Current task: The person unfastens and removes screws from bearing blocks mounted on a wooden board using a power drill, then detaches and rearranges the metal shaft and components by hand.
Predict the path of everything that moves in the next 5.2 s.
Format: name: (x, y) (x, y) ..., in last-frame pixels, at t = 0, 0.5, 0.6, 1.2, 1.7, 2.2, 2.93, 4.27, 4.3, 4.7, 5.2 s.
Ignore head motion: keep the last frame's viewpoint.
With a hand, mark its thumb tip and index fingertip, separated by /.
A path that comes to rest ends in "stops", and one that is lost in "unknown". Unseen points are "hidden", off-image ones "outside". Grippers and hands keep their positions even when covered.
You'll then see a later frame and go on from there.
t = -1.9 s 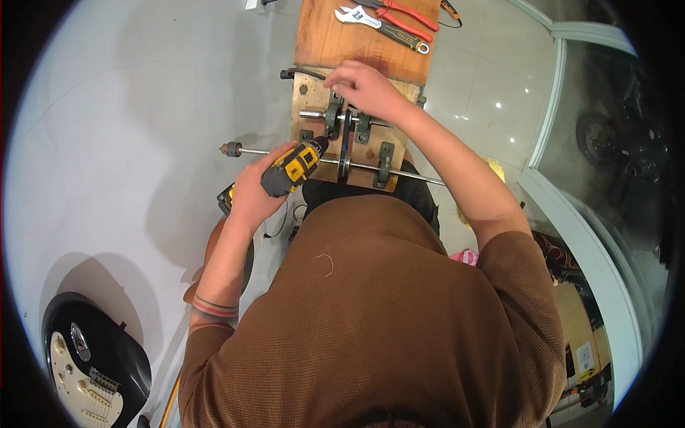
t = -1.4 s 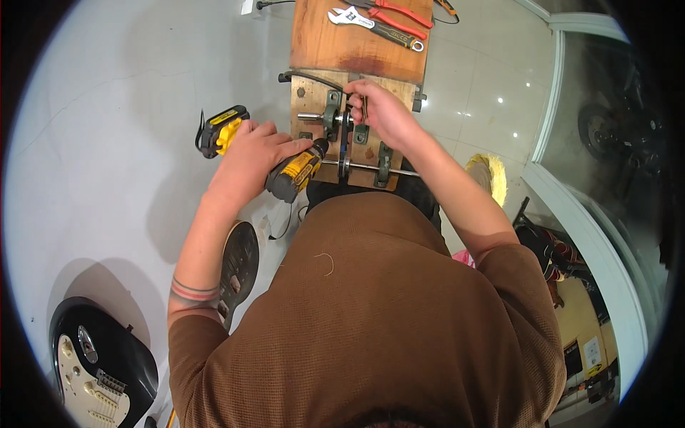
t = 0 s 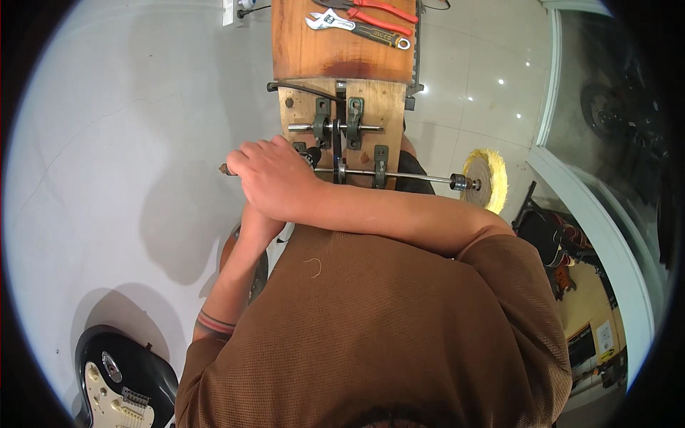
yellow and black cordless drill: (303, 158) (303, 160) (303, 161) (303, 160) (303, 161) (287, 185) (278, 179) (232, 180) (238, 183) (428, 209) (558, 246)
bunch of brass-coloured screws: hidden hidden hidden hidden hidden hidden hidden (415, 149) (422, 155) (505, 188) (555, 185)
left hand: (291, 188)/(285, 168) (290, 193)/(285, 171) (290, 191)/(283, 169) (286, 193)/(280, 174) (284, 194)/(279, 173) (292, 194)/(290, 162) (289, 194)/(285, 172) (257, 192)/(242, 169) (262, 195)/(245, 169) (435, 226)/(428, 186) (545, 251)/(576, 225)
right hand: (250, 176)/(243, 170) (248, 176)/(242, 170) (245, 179)/(242, 171) (247, 176)/(238, 170) (245, 176)/(237, 172) (324, 111)/(325, 101) (323, 144)/(313, 141) (428, 129)/(419, 138) (435, 136)/(426, 144) (520, 178)/(503, 168) (561, 174)/(552, 169)

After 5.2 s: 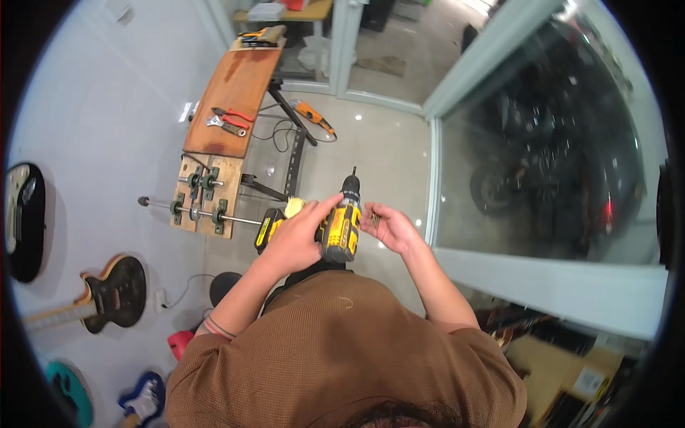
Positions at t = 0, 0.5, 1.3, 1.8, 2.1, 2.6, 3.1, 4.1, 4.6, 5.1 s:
yellow and black cordless drill: (339, 228) (355, 144) (328, 101) (272, 88) (271, 71) (265, 62) (269, 39) stops
adjustable wrench: (226, 125) (226, 125) (226, 125) (226, 125) (226, 125) (226, 125) (218, 125) (233, 176) (242, 181) (251, 197)
red-handled pliers: (233, 117) (233, 117) (233, 117) (233, 117) (233, 117) (233, 117) (227, 121) (241, 175) (248, 174) (257, 188)
bunch of brass-coloured screws: (375, 219) (408, 175) (345, 86) hidden hidden hidden hidden hidden hidden hidden
left hand: (331, 241)/(342, 195) (345, 168)/(344, 125) (331, 119)/(310, 93) (274, 101)/(257, 84) (272, 80)/(256, 71) (266, 73)/(247, 58) (241, 122)/(225, 134) (253, 170)/(249, 179) (254, 161)/(250, 172) (258, 176)/(257, 185)
right hand: (375, 205)/(365, 205) (403, 163)/(399, 164) (332, 83)/(334, 90) (274, 81)/(290, 84) (271, 72)/(282, 71) (264, 59)/(270, 66) (267, 29)/(270, 36) (270, 27)/(275, 29) (264, 29)/(270, 30) (268, 32)/(277, 30)

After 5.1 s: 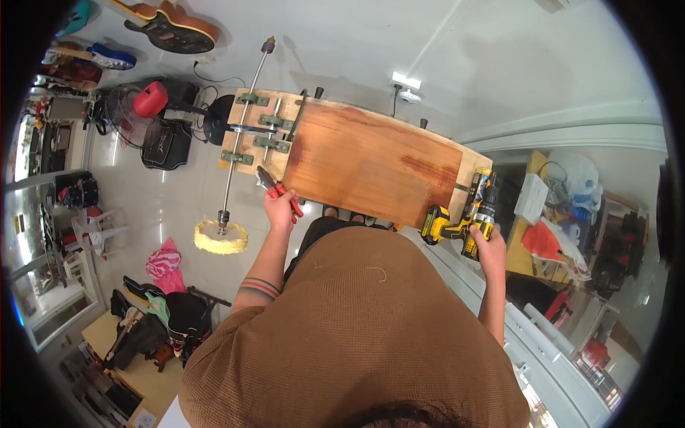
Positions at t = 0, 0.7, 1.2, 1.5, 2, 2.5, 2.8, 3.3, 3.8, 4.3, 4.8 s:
yellow and black cordless drill: (467, 227) (474, 207) (489, 193) (488, 216) (442, 208) (367, 185) (276, 217) (272, 237) (244, 244) (168, 294) (160, 235)
adjustable wrench: (265, 185) (259, 180) (354, 166) (360, 165) (384, 167) (383, 175) stops
red-handled pliers: (276, 189) (264, 189) (351, 177) (359, 174) (383, 178) (371, 178) stops
left hand: (292, 190)/(283, 188) (278, 196)/(270, 194) (344, 179)/(341, 169) (351, 178)/(351, 162) (375, 187)/(377, 158) (369, 200)/(362, 161) (298, 231)/(290, 223) (294, 241)/(291, 239) (266, 261)/(260, 238) (182, 295)/(175, 283) (170, 245)/(167, 235)
right hand: (474, 226)/(479, 232) (474, 209)/(487, 216) (492, 192)/(504, 202) (493, 217)/(503, 224) (453, 205)/(453, 205) (406, 176)/(403, 182) (416, 171)/(415, 164) (408, 165)/(418, 161) (412, 171)/(423, 158) (376, 180)/(380, 165) (246, 202)/(246, 197)

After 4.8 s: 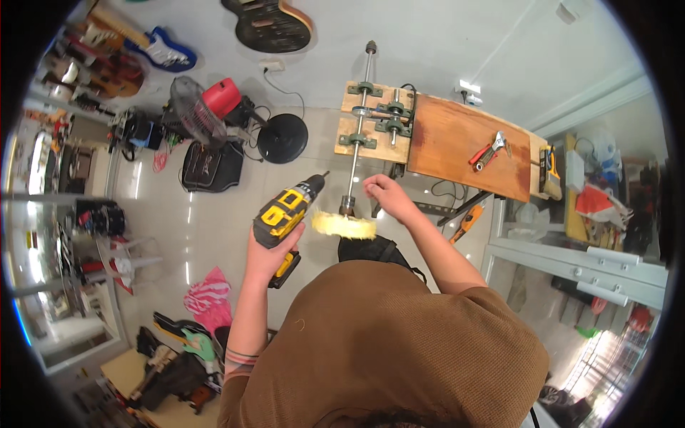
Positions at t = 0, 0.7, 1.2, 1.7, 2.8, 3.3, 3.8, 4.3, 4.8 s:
yellow and black cordless drill: (283, 214) (332, 140) (343, 127) (351, 127) (342, 115) (340, 115) (339, 118) (334, 123) (344, 129)
left hand: (300, 225)/(292, 215) (327, 150)/(337, 137) (333, 133)/(343, 128) (340, 125)/(362, 122) (344, 127)/(353, 126) (341, 130)/(352, 126) (342, 132)/(352, 127) (337, 134)/(349, 130) (335, 138)/(360, 124)
right hand: (369, 187)/(366, 184) (367, 150)/(359, 150) (366, 149)/(363, 149) (362, 150)/(360, 148) (355, 103)/(357, 109) (353, 103)/(354, 110) (350, 105)/(352, 111) (341, 112)/(346, 113) (364, 155)/(373, 153)

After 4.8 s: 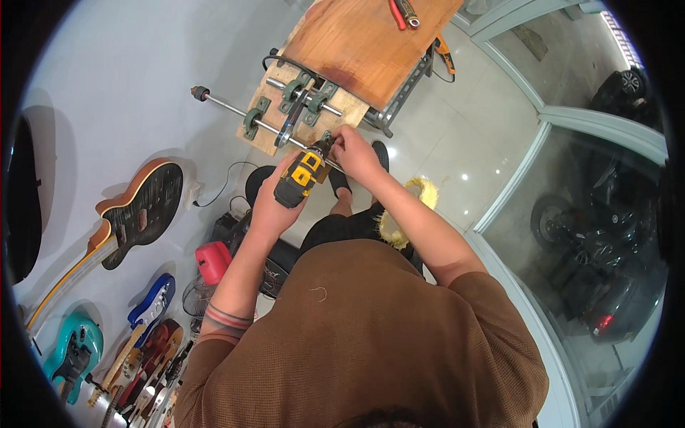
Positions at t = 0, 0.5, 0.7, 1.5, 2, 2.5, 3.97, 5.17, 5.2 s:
yellow and black cordless drill: (301, 177) (300, 180) (300, 181) (283, 204) (298, 199) (290, 196) (283, 185) stops
left hand: (308, 191)/(300, 153) (307, 191)/(299, 157) (308, 193)/(299, 158) (289, 218)/(284, 181) (290, 200)/(305, 171) (292, 211)/(290, 177) (284, 205)/(282, 173) stops
right hand: (335, 147)/(335, 135) (333, 141)/(331, 133) (333, 144)/(330, 136) (332, 139)/(333, 135) (332, 141)/(328, 138) (324, 142)/(325, 138) (324, 140)/(320, 136) stops

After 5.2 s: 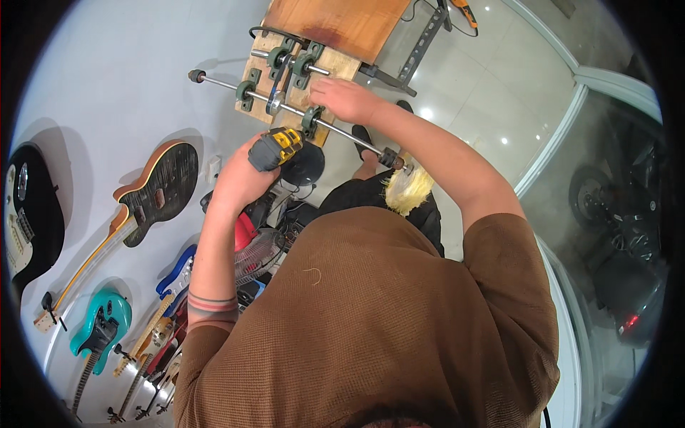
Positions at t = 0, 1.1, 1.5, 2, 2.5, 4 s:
yellow and black cordless drill: (275, 150) (278, 154) (211, 140) (219, 97) (215, 99) (220, 91)
left hand: (276, 170)/(275, 138) (273, 174)/(273, 141) (232, 155)/(231, 145) (228, 110)/(228, 103) (224, 111)/(226, 105) (219, 103)/(225, 74)
right hand: (326, 104)/(314, 102) (314, 134)/(312, 126) (319, 134)/(318, 128) (324, 142)/(328, 144) (323, 146)/(324, 140) (303, 72)/(292, 91)

